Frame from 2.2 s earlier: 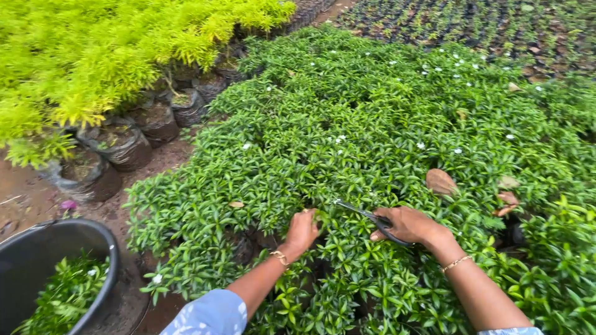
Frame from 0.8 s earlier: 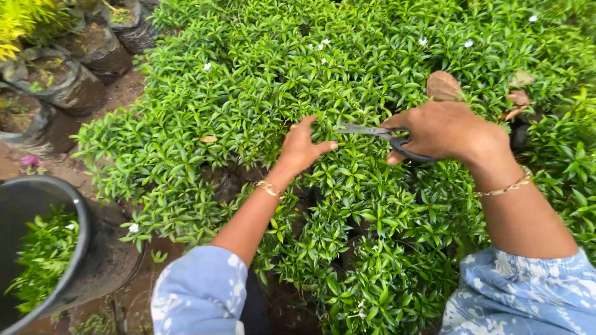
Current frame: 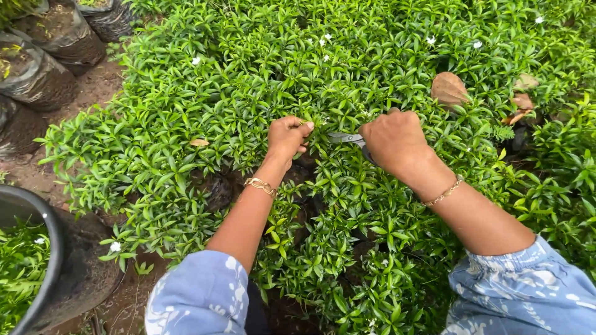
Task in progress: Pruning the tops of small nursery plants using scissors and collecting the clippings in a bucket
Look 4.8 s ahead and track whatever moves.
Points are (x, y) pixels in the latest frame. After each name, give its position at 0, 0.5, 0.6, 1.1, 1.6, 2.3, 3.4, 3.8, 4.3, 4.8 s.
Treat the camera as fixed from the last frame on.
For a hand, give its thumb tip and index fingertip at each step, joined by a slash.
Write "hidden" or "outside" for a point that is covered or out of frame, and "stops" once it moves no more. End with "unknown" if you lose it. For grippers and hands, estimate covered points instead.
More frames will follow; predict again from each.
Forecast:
black-handled scissors: (358, 140) (383, 116) (382, 118) (346, 132) (270, 162) (205, 172) (199, 173) (217, 171) (253, 198) (314, 123)
bunch of green leafy clippings: (309, 126) (319, 128) (321, 124) (264, 100) (213, 123) (145, 154) (158, 153) (133, 145) hidden hidden
left hand: (310, 125)/(309, 129) (318, 125)/(315, 127) (324, 128)/(321, 129) (263, 93)/(263, 93) (199, 187)/(164, 150) (154, 160)/(147, 152) (168, 165)/(164, 159) (153, 136)/(142, 151) (179, 275)/(160, 259) (244, 120)/(240, 99)
right hand: (381, 144)/(383, 143) (365, 146)/(367, 144) (364, 147)/(367, 144) (368, 151)/(366, 132) (282, 185)/(277, 158) (223, 181)/(215, 171) (214, 182)/(215, 169) (227, 200)/(237, 176) (268, 213)/(246, 185) (321, 144)/(326, 127)

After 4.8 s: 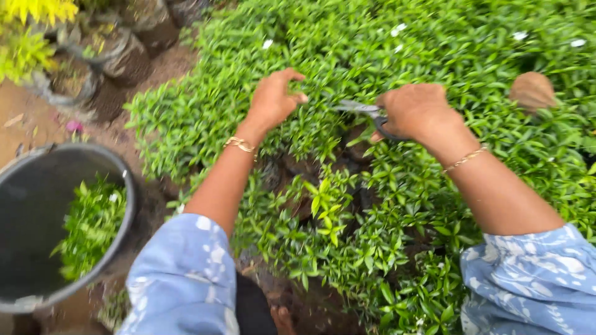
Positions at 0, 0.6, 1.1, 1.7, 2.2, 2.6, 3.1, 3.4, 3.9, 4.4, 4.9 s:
black-handled scissors: (374, 114) (363, 93) (343, 98) (368, 96) (360, 102) (336, 105) (331, 105) (333, 104) (333, 108) (339, 104) (323, 108)
bunch of green leafy clippings: hidden (313, 65) (320, 72) (298, 60) (312, 81) (313, 74) (315, 74) (305, 74) (318, 76) (303, 74) (302, 86)
left hand: (306, 104)/(304, 82) (316, 69)/(314, 67) (327, 70)/(324, 66) (293, 33)/(286, 32) (303, 94)/(302, 88) (304, 89)/(306, 89) (304, 86)/(307, 85) (292, 74)/(294, 74) (329, 62)/(316, 57) (308, 74)/(306, 69) (310, 107)/(304, 89)
right hand: (379, 135)/(386, 118) (369, 111)/(384, 102) (345, 119)/(360, 106) (366, 120)/(385, 105) (363, 124)/(382, 113) (343, 127)/(353, 113) (344, 125)/(352, 115) (341, 131)/(352, 116) (341, 122)/(346, 114) (345, 125)/(357, 114) (347, 129)/(350, 117)

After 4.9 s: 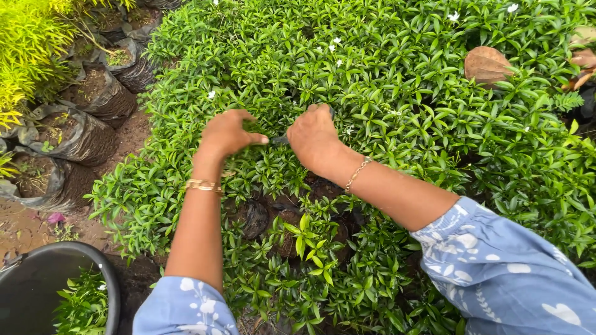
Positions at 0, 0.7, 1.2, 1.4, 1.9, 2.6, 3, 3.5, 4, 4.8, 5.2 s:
black-handled scissors: (283, 140) (285, 142) (341, 140) (346, 154) (335, 169) (291, 162) (280, 165) (294, 166) (293, 153) (462, 48) (548, 111)
bunch of green leafy clippings: (253, 128) (258, 118) (282, 176) (285, 158) (243, 156) (247, 157) (251, 159) (248, 157) (193, 150) (74, 314) hidden
left hand: (267, 146)/(258, 129) (262, 132)/(260, 127) (295, 191)/(291, 167) (293, 190)/(292, 175) (243, 162)/(241, 158) (253, 167)/(253, 166) (259, 170)/(259, 166) (256, 163)/(256, 161) (188, 141)/(188, 124) (66, 283)/(45, 283) (320, 169)/(307, 142)
right hand: (313, 154)/(312, 141) (309, 148)/(315, 142) (351, 167)/(358, 137) (363, 179)/(373, 153) (354, 188)/(363, 167) (317, 172)/(320, 161) (302, 165)/(304, 165) (314, 181)/(316, 163) (298, 180)/(311, 149) (453, 83)/(453, 27) (538, 144)/(526, 101)

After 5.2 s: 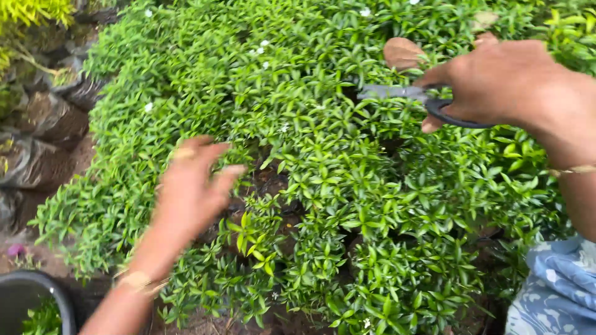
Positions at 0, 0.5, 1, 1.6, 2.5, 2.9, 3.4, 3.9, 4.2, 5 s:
black-handled scissors: (424, 96) (393, 128) (380, 139) (379, 142) (375, 118) (357, 132) (364, 137) (371, 111) (357, 121) (380, 103)
bunch of green leafy clippings: hidden (334, 104) (350, 102) (339, 104) (312, 96) (333, 90) (305, 96) (324, 83) (338, 96) (298, 93)
left hand: (240, 170)/(229, 146) (329, 100)/(329, 102) (348, 107)/(346, 107) (345, 109)/(344, 110) (317, 105)/(315, 103) (335, 113)/(333, 112) (306, 91)/(304, 87) (347, 89)/(324, 78) (339, 99)/(336, 98) (321, 98)/(300, 92)
right hand: (417, 126)/(410, 88) (396, 147)/(407, 130) (382, 155)/(386, 138) (384, 158)/(397, 146) (375, 140)/(396, 124) (371, 137)/(375, 131) (378, 149)/(385, 138) (364, 136)/(375, 117) (348, 142)/(362, 125) (380, 133)/(386, 103)

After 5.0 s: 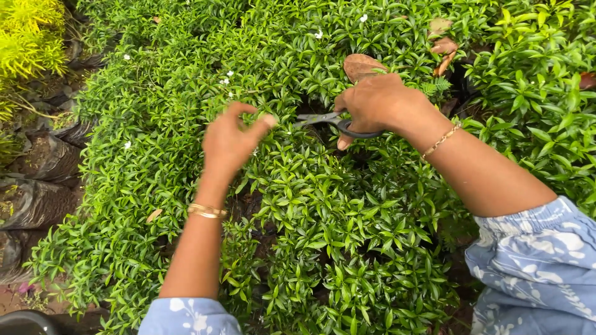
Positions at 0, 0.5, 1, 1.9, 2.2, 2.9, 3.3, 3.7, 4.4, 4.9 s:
black-handled scissors: (335, 120) (298, 134) (293, 140) (290, 142) (290, 141) (285, 133) (278, 136) (290, 120) (380, 68) (441, 131)
bunch of green leafy clippings: (253, 119) (241, 124) (259, 122) (258, 121) (249, 120) (245, 121) (244, 122) (196, 121) outside hidden
left hand: (275, 122)/(258, 117) (254, 129)/(249, 130) (270, 128)/(265, 130) (280, 120)/(252, 109) (258, 121)/(252, 118) (260, 124)/(239, 123) (253, 127)/(248, 123) (201, 123)/(193, 123) outside (343, 183)/(332, 163)
right hand: (336, 149)/(344, 118) (306, 158)/(314, 133) (305, 148)/(308, 134) (293, 161)/(305, 140) (300, 160)/(305, 139) (290, 157)/(305, 136) (281, 153)/(294, 132) (289, 150)/(297, 130) (381, 116)/(376, 69) (438, 164)/(438, 128)

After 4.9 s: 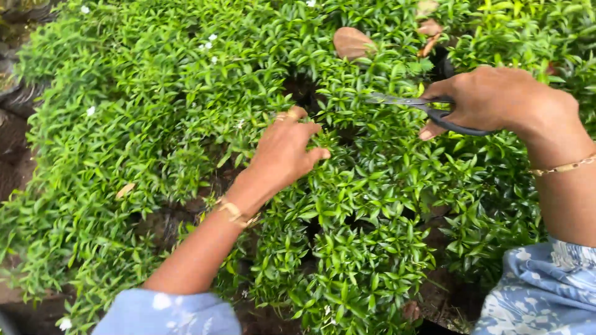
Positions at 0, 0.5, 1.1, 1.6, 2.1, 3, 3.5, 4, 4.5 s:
black-handled scissors: (425, 105) (381, 144) (357, 161) (399, 129) (406, 94) (321, 61) (240, 100) (169, 113) (160, 123)
bunch of green leafy clippings: hidden (322, 124) (334, 119) (328, 121) (258, 75) (47, 66) hidden hidden hidden
left hand: (329, 156)/(318, 135) (314, 115)/(317, 117) (326, 109)/(327, 112) (325, 115)/(322, 117) (253, 66)/(244, 70) outside (91, 118)/(89, 120) (121, 141)/(122, 133) (137, 118)/(137, 117)
right hand: (421, 137)/(421, 103) (387, 173)/(395, 149) (365, 163)/(372, 147) (376, 155)/(378, 153) (410, 133)/(407, 85) (325, 96)/(313, 55) (241, 130)/(243, 93) (166, 142)/(178, 112) (156, 147)/(168, 119)

